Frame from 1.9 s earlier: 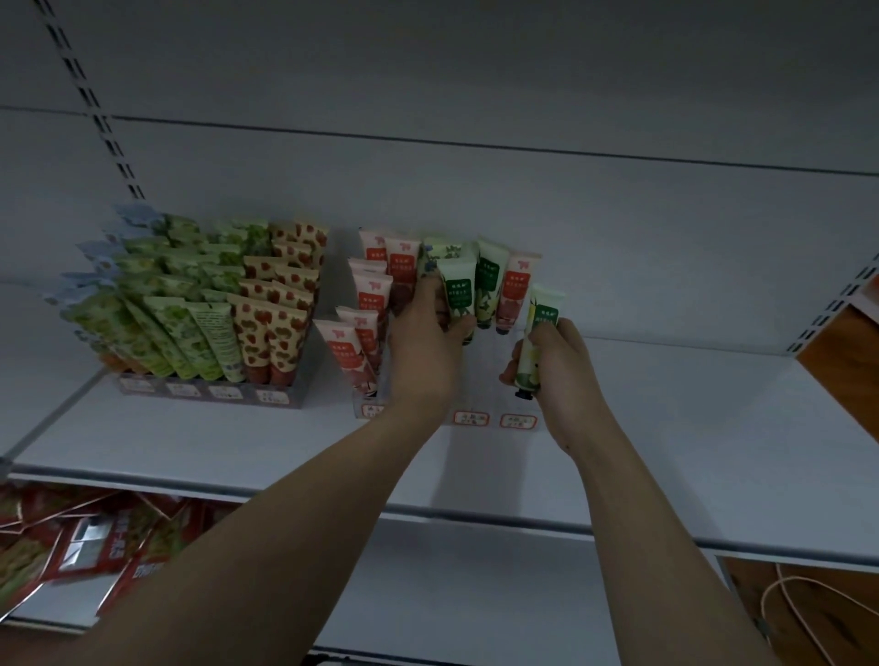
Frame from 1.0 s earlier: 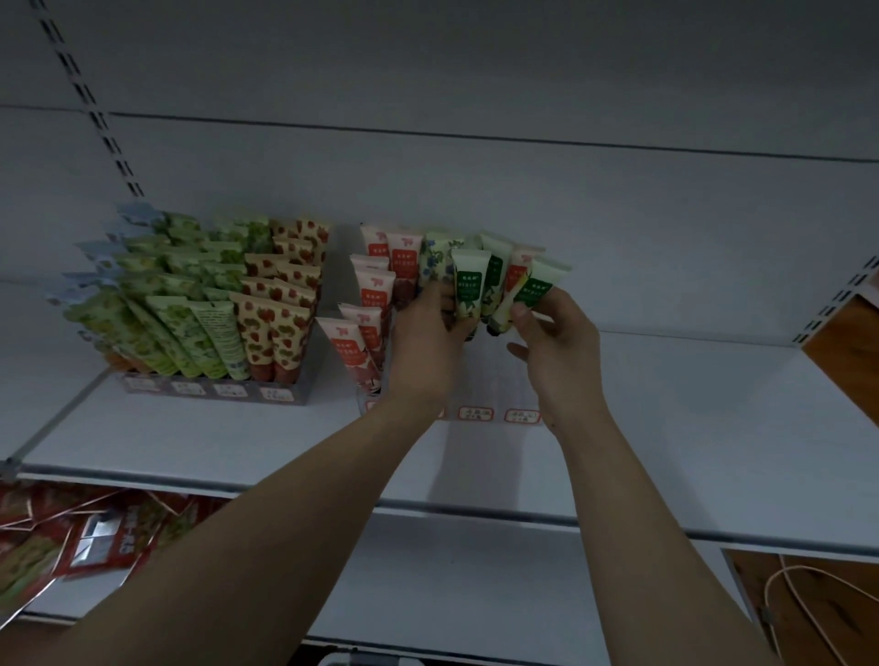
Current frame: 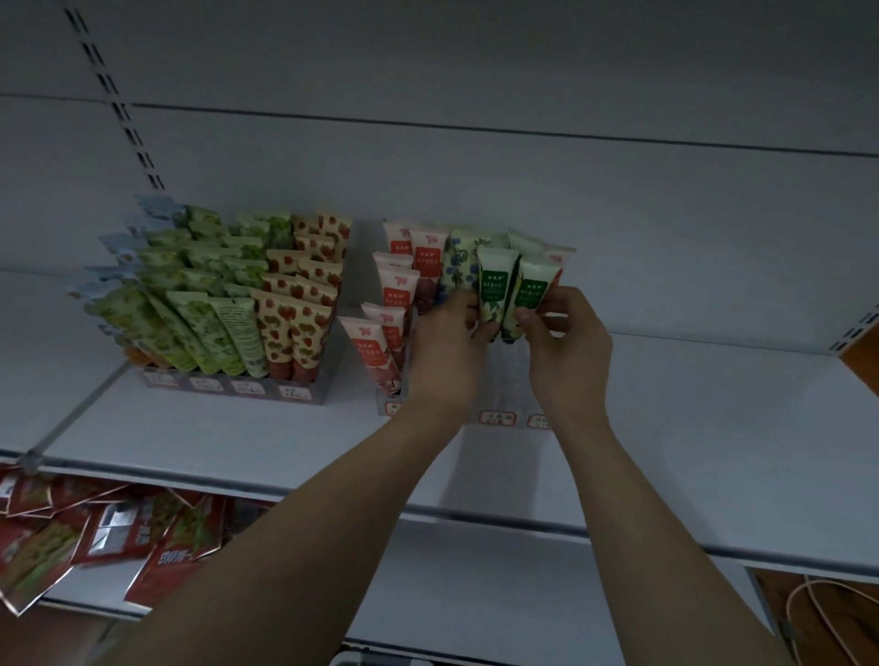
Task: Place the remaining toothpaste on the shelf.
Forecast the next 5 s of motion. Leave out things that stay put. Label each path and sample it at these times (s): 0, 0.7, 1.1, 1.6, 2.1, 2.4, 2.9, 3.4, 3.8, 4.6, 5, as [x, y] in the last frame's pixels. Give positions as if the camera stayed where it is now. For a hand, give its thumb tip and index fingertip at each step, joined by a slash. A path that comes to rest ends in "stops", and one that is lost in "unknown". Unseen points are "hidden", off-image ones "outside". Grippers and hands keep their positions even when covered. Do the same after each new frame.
left hand: [489, 320]/[488, 307] [486, 321]/[486, 306] [486, 321]/[486, 308] [474, 401]/[468, 386] [277, 614]/[221, 657] outside outside outside outside outside outside
right hand: [524, 306]/[528, 297] [522, 309]/[521, 303] [513, 325]/[523, 318] [526, 385]/[522, 406] [313, 606]/[338, 647] outside outside outside outside outside/[339, 661] outside/[407, 595]

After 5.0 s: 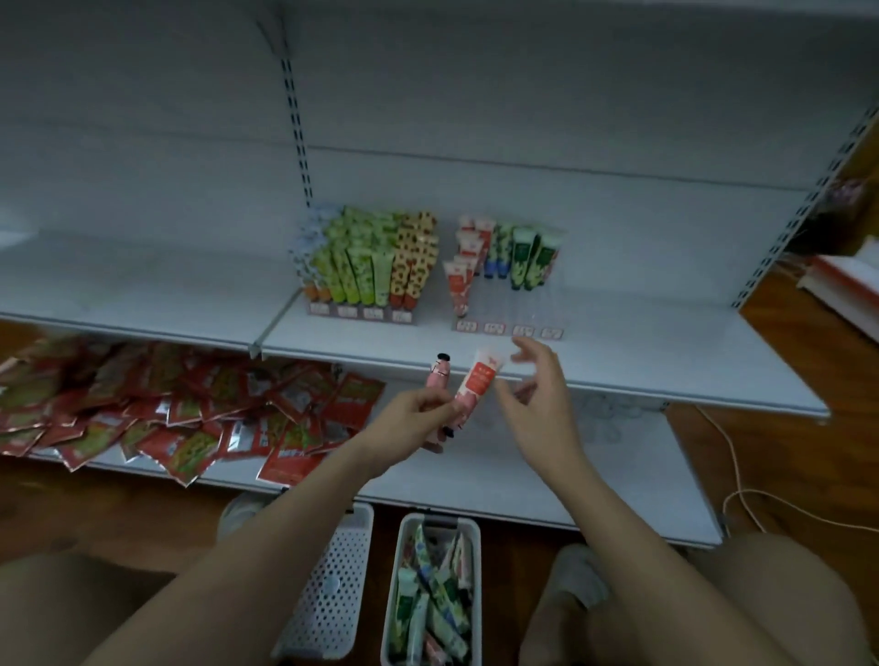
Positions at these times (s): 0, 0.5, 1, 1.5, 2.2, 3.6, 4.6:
pink tube with red label: [437, 382] [485, 327] [496, 317] [486, 309] [446, 304] [443, 306] [478, 291]
pink tube with red label: [474, 389] [538, 335] [548, 307] [531, 295] [493, 247] [487, 245] [489, 235]
left hand: [464, 403]/[465, 421] [487, 349]/[503, 343] [500, 313]/[499, 305] [488, 290]/[492, 295] [466, 301]/[452, 292] [467, 304]/[449, 298] [472, 275]/[482, 275]
right hand: [498, 379]/[505, 343] [529, 332]/[524, 338] [548, 299]/[533, 312] [532, 288]/[523, 298] [496, 254]/[494, 245] [487, 258]/[482, 257] [477, 297]/[474, 301]

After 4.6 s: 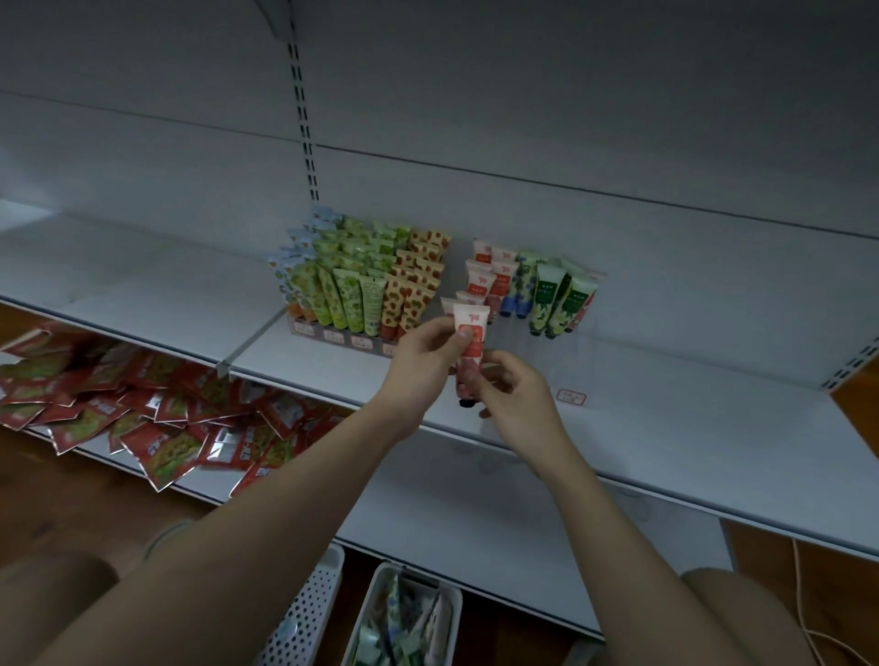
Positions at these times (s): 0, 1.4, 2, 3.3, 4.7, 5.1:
pink tube with red label: [470, 350] [497, 304] [497, 304] hidden [503, 291] [503, 291]
pink tube with red label: hidden hidden hidden hidden [425, 531] [437, 477]
pink tube with red label: hidden hidden hidden hidden [459, 558] [488, 497]
left hand: [465, 329]/[477, 330] [478, 365]/[458, 353] [479, 365]/[456, 349] [391, 613]/[400, 612] [423, 532]/[440, 528] [450, 484]/[457, 470]
right hand: [466, 360]/[463, 362] [491, 314]/[490, 315] [486, 320]/[490, 317] [437, 635]/[441, 638] [462, 567]/[447, 552] [486, 490]/[474, 482]

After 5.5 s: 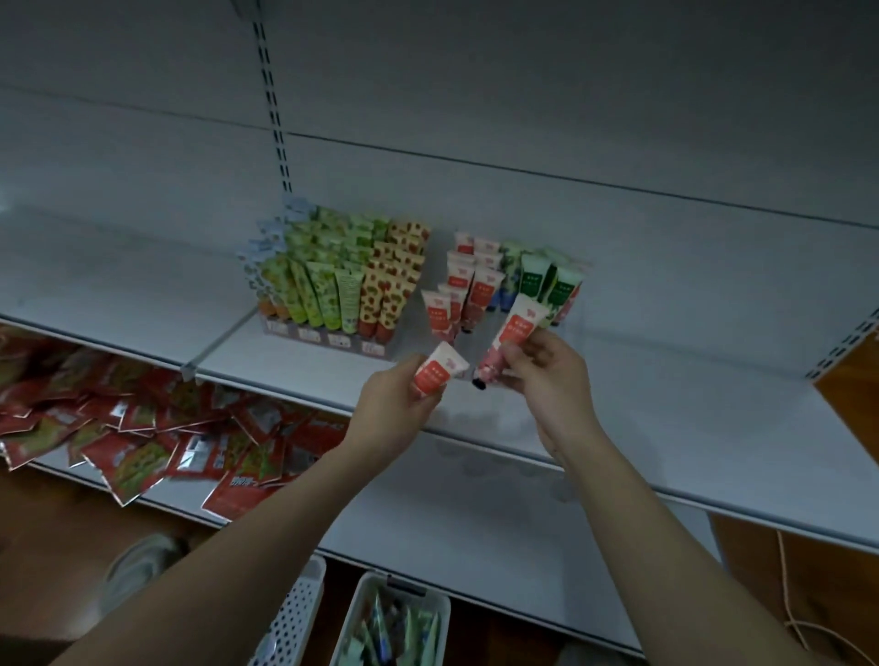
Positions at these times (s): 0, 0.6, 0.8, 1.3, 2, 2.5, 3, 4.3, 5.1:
pink tube with red label: [433, 375] [431, 343] [430, 346] [432, 348] [433, 351] [447, 351] [484, 317] [468, 324] [474, 326]
pink tube with red label: [510, 339] [481, 305] [477, 309] [474, 309] [472, 305] [474, 292] stops
left hand: [439, 385]/[435, 377] [440, 352]/[437, 346] [443, 357]/[439, 344] [445, 360]/[444, 347] [445, 362]/[444, 349] [455, 365]/[437, 346] [450, 363]/[422, 341] [442, 359]/[438, 352] [435, 346]/[421, 334]
right hand: [506, 346]/[502, 340] [478, 313]/[484, 298] [477, 318]/[480, 303] [474, 318]/[472, 305] [467, 318]/[478, 313] [450, 358]/[448, 351] [482, 325]/[483, 320] [470, 330]/[465, 316] [485, 346]/[489, 348]

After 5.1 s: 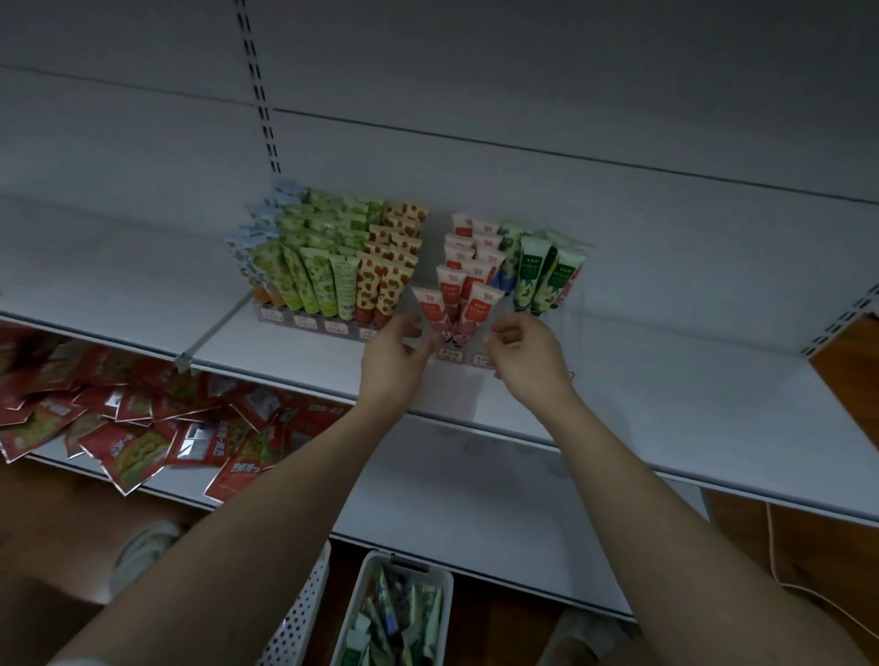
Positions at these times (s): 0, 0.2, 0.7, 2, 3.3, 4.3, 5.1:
blueberry print tube with blue end: hidden hidden hidden hidden [399, 477] [496, 283] [520, 238]
blueberry print tube with blue end: hidden hidden hidden hidden [461, 491] [563, 324] [560, 302]
left hand: [434, 333]/[419, 321] [436, 345]/[423, 344] [393, 483]/[391, 484] outside [405, 470]/[424, 464] [499, 294]/[495, 279] [527, 224]/[526, 210]
right hand: [485, 333]/[490, 335] [480, 339]/[479, 366] [413, 489]/[429, 514] [390, 608]/[393, 615] [461, 493]/[443, 481] [557, 326]/[546, 323] [537, 304]/[537, 314]

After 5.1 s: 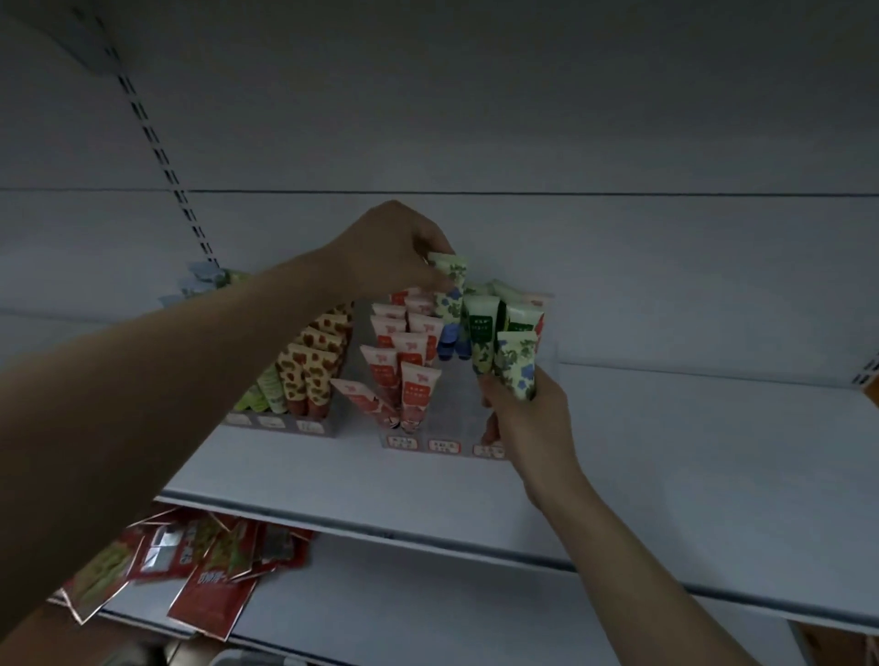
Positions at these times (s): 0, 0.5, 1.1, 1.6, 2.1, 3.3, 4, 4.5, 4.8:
blueberry print tube with blue end: [448, 303] [460, 299] [459, 308] [450, 326] [446, 336] stops
blueberry print tube with blue end: [515, 371] [498, 231] [493, 235] [460, 267] [450, 277] [435, 286] [452, 249] [475, 279] [475, 293]
left hand: [458, 285]/[456, 267] [459, 276]/[458, 254] [434, 382]/[449, 361] [415, 371]/[412, 365] [403, 366]/[434, 320] [404, 370]/[425, 327] [403, 368]/[426, 324] [406, 361]/[437, 305] [415, 357]/[442, 298]
right hand: [487, 376]/[488, 389] [471, 264]/[492, 269] [479, 275]/[497, 274] [466, 297]/[480, 296] [458, 310]/[477, 310] [450, 309]/[462, 309] [435, 274]/[463, 273] [469, 243]/[493, 264] [475, 268]/[478, 268]

